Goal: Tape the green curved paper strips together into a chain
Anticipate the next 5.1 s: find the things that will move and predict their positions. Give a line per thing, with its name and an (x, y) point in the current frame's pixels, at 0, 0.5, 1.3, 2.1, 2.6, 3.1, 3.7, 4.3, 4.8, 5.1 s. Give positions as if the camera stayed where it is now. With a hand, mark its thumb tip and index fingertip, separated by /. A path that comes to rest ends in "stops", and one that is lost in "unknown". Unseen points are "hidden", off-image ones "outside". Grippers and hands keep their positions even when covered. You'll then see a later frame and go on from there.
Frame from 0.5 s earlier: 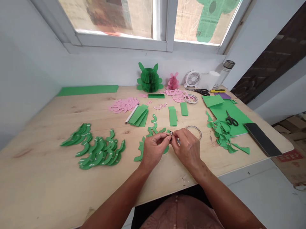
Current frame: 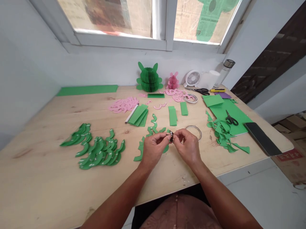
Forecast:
blue-handled thread snips: (173, 139) (173, 140) (175, 141) (174, 141) (174, 141) (175, 142) (177, 144) (178, 143) (178, 143) (181, 142)
right hand: (175, 136)/(174, 139) (175, 138)/(173, 139) (176, 136)/(173, 138) (177, 137)/(175, 139) (178, 138)/(176, 141) (178, 139)/(176, 142) (179, 136)/(178, 141) (180, 138)/(180, 140) (180, 135)/(180, 136) (185, 134)/(184, 135)

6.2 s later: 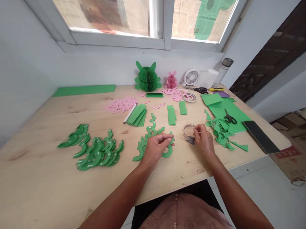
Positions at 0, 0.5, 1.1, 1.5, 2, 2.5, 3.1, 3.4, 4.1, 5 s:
blue-handled thread snips: (191, 141) (194, 135) (193, 135) (196, 137) (200, 140) stops
green curved paper strip: (170, 149) (170, 149) (170, 149) (166, 143) (164, 141) (165, 141) (166, 143) (166, 143) (167, 145) (167, 146)
left hand: (173, 139)/(173, 138) (173, 140)/(174, 138) (173, 140)/(174, 138) (167, 135)/(166, 132) (165, 134)/(162, 130) (167, 136)/(165, 128) (169, 139)/(170, 135) (168, 139)/(169, 135) (169, 139)/(170, 136) (168, 136)/(169, 138)
right hand: (195, 130)/(194, 130) (198, 127)/(198, 127) (197, 130)/(197, 131) (178, 131)/(180, 133) (169, 131)/(171, 133) (170, 132)/(172, 134) (168, 133)/(171, 134) stops

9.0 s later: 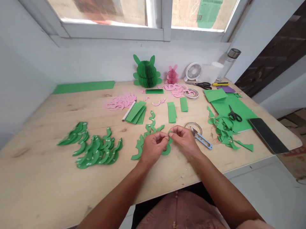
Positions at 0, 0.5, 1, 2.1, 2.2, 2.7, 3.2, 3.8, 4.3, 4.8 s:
blue-handled thread snips: (202, 140) (202, 140) (202, 140) (194, 132) (194, 133) (193, 133) (191, 137) (172, 137) stops
left hand: (168, 139)/(168, 141) (168, 138)/(168, 140) (170, 138)/(171, 140) (168, 137)/(169, 140) (168, 137)/(168, 140) (170, 139)/(170, 140) (169, 142)/(171, 140) (167, 136)/(170, 133) (166, 136)/(167, 136) (165, 136)/(166, 136)
right hand: (169, 134)/(170, 135) (169, 132)/(170, 134) (173, 129)/(174, 133) (196, 129)/(193, 128) (196, 129)/(193, 128) (196, 130)/(192, 126) (190, 129)/(187, 124) (176, 133)/(171, 127) (173, 134)/(167, 127) (172, 135)/(166, 129)

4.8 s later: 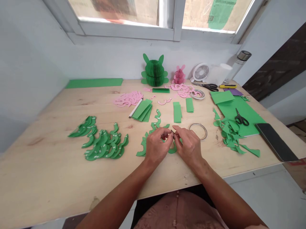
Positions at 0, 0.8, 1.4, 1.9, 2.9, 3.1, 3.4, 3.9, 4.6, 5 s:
blue-handled thread snips: (177, 136) (176, 136) (178, 140) (197, 142) stops
green curved paper strip: (173, 149) (173, 149) (173, 149) (173, 149) (173, 149) (173, 149) (173, 149) (173, 149) (178, 147) (177, 143)
left hand: (170, 135)/(172, 136) (170, 135)/(173, 135) (172, 134)/(174, 136) (172, 135)/(174, 136) (177, 136)/(175, 139) (177, 136)/(176, 139) (176, 136)/(177, 137) (176, 143)/(178, 142) (172, 145)/(176, 146) (174, 141)/(176, 139)
right hand: (177, 135)/(172, 128) (178, 135)/(173, 127) (179, 135)/(175, 126) (196, 131)/(194, 123) (181, 139)/(175, 137) (180, 139)/(174, 137) (180, 138)/(175, 136) (185, 133)/(183, 133) stops

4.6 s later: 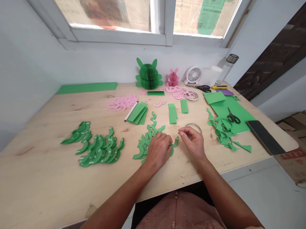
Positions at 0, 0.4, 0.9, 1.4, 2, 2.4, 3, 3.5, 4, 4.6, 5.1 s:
green curved paper strip: (173, 146) (172, 142) (168, 136) (169, 134) stops
left hand: (169, 146)/(172, 147) (169, 142)/(172, 140) (169, 134)/(166, 131) (169, 134)/(169, 137) (168, 134)/(167, 136) (170, 136)/(168, 138) (169, 134)/(168, 137) (170, 134)/(169, 137) stops
right hand: (180, 133)/(178, 132) (181, 133)/(179, 132) (174, 135)/(171, 134) (175, 134)/(173, 133) (174, 137)/(173, 135) (174, 137)/(174, 135) (174, 137)/(172, 136) stops

